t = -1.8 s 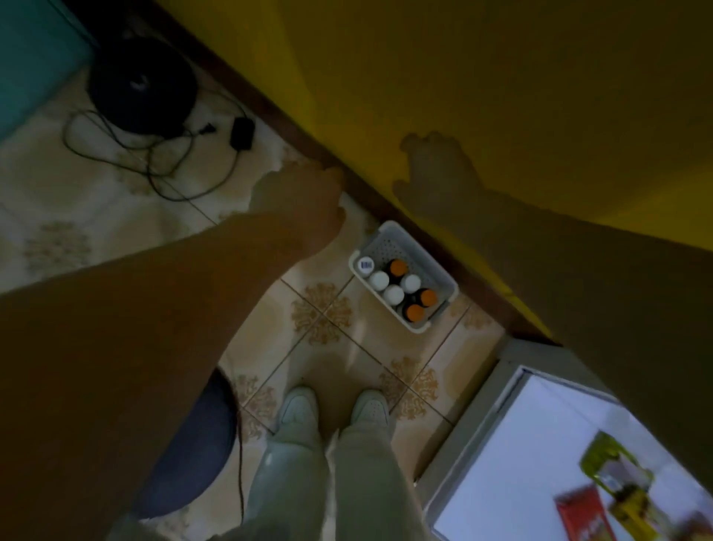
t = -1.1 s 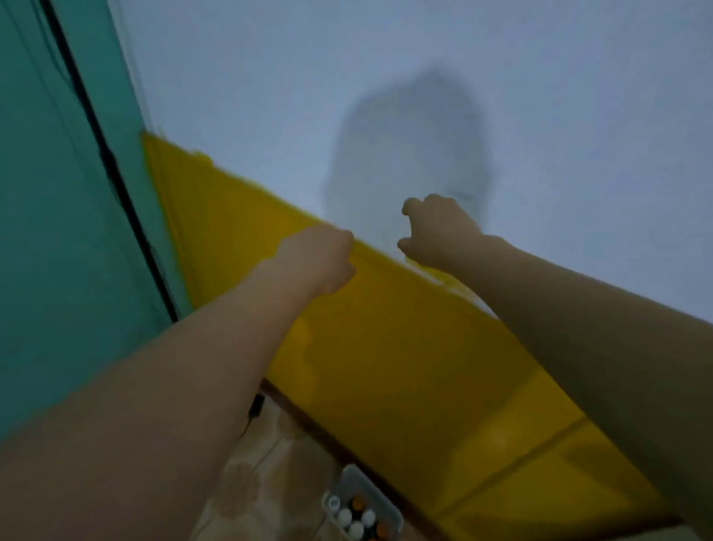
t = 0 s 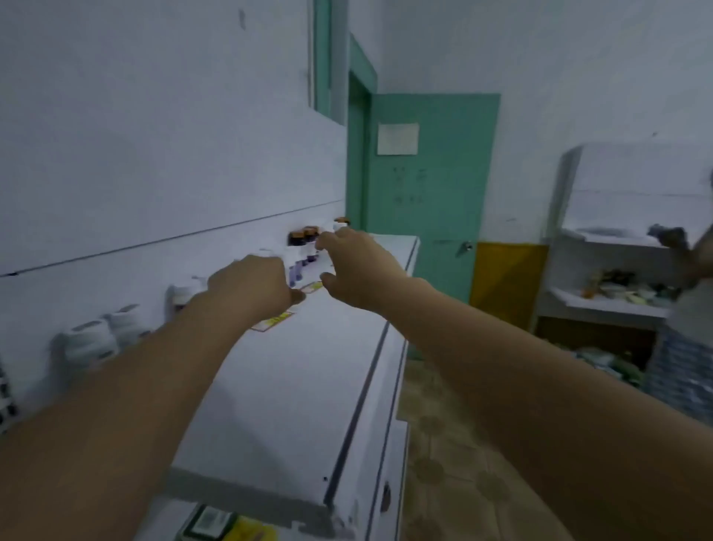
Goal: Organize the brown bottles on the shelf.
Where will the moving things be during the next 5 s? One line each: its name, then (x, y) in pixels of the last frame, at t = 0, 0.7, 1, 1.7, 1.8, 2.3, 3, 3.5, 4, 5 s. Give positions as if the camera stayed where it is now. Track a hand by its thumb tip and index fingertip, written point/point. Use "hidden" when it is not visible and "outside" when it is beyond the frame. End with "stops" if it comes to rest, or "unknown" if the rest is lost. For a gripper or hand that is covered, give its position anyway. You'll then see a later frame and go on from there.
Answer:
brown bottle with orange cap: hidden (348, 227) (348, 227) (348, 227) (348, 227) (348, 227) (348, 227) (349, 227) (364, 215) (366, 214)
left hand: (307, 293)/(283, 285) (554, 295)/(531, 293) (528, 275)/(511, 272) (478, 244)/(469, 243) (468, 237)/(460, 236) (405, 229)/(395, 229) (365, 235)/(352, 235) (364, 236)/(350, 237) (369, 223)/(359, 220) (374, 222)/(363, 220)
right hand: (326, 269)/(320, 243) (614, 266)/(614, 250) (566, 245)/(566, 235) (502, 227)/(502, 221) (489, 222)/(489, 217) (419, 219)/(415, 214) (358, 216)/(351, 212) (346, 219)/(340, 217) (361, 203)/(356, 204) (366, 204)/(359, 204)

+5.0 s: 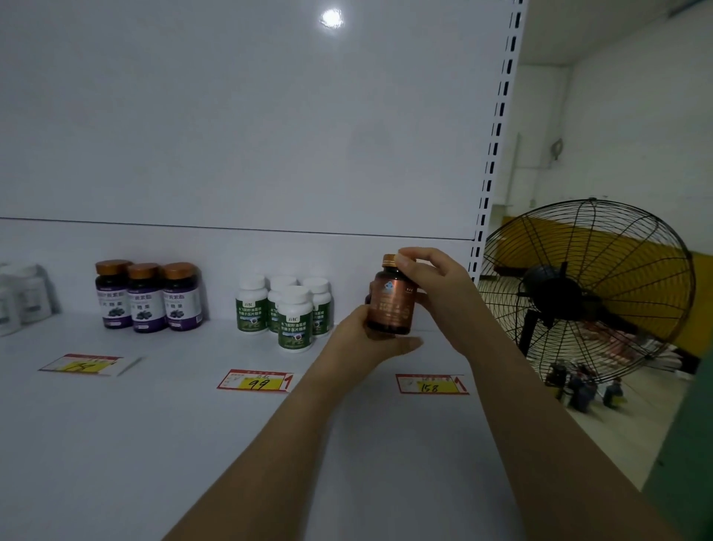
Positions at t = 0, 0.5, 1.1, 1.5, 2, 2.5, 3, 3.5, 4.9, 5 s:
brown bottle with orange cap: (392, 296) (397, 300) (398, 298) (393, 298) (393, 303) (394, 303) (374, 294) (401, 307) (385, 316) (403, 300)
left hand: (419, 337)/(397, 310) (416, 341)/(396, 311) (414, 340)/(397, 313) (411, 338)/(389, 309) (407, 341)/(384, 304) (410, 339)/(391, 308) (376, 323)/(362, 277) (408, 326)/(404, 307) (400, 339)/(384, 307) (399, 337)/(385, 317)
right hand: (398, 260)/(395, 255) (396, 258)/(397, 257) (402, 255)/(390, 254) (407, 257)/(391, 252) (401, 258)/(387, 252) (400, 263)/(391, 255) (367, 305)/(367, 260) (391, 262)/(386, 250) (389, 296)/(384, 271) (416, 263)/(417, 257)

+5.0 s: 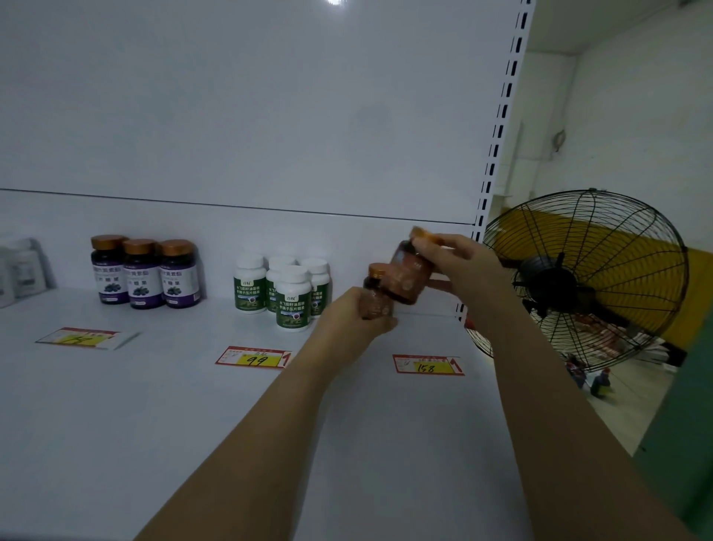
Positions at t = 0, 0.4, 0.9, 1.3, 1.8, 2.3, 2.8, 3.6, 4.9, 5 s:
brown bottle with orange cap: (409, 267) (411, 297) (422, 308) stops
brown bottle with orange cap: (377, 290) (377, 290) (377, 290) (369, 297) (380, 284) (397, 290) (401, 290) (404, 292) (403, 276) (405, 277)
left hand: (397, 318)/(383, 298) (380, 342)/(363, 317) (382, 344)/(365, 318) (381, 341)/(365, 316) (395, 320)/(371, 298) (412, 338)/(405, 315) (412, 340)/(410, 314) (420, 332)/(395, 305) (413, 322)/(394, 293) (414, 323)/(400, 294)
right hand: (416, 243)/(418, 238) (410, 276)/(426, 272) (384, 253)/(394, 232) (371, 267)/(371, 258) (373, 237)/(383, 239) (403, 248)/(392, 250) (406, 246)/(393, 254) (398, 252)/(398, 250) (412, 246)/(405, 235) (413, 247)/(407, 237)

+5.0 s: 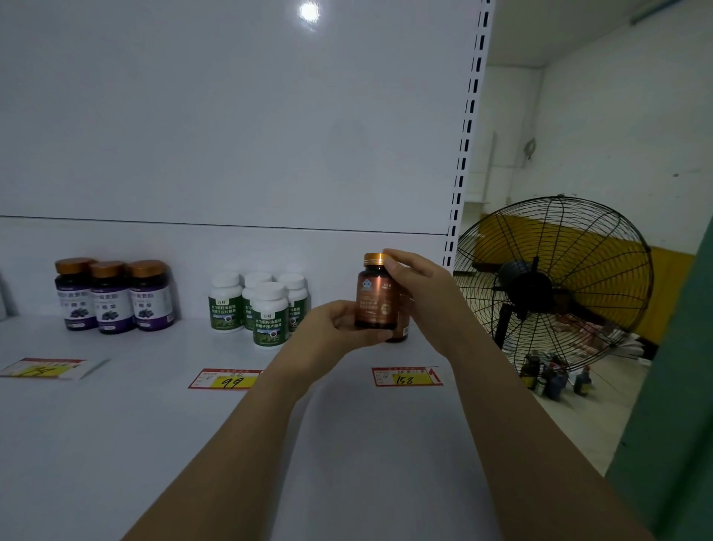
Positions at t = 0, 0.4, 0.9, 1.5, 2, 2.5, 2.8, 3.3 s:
brown bottle with orange cap: (377, 292) (366, 294) (344, 283) (370, 320) (373, 294) (366, 313) (359, 281) (359, 308)
left hand: (390, 336)/(376, 307) (378, 332)/(366, 303) (349, 307)/(337, 265) (375, 296)/(378, 340) (379, 313)/(377, 316) (378, 341)/(367, 320) (374, 339)/(343, 312) (356, 356)/(339, 333)
right hand: (387, 260)/(380, 251) (371, 276)/(364, 253) (340, 309)/(335, 260) (366, 284)/(365, 302) (374, 272)/(374, 263) (361, 282)/(370, 260) (352, 252)/(351, 238) (353, 287)/(359, 277)

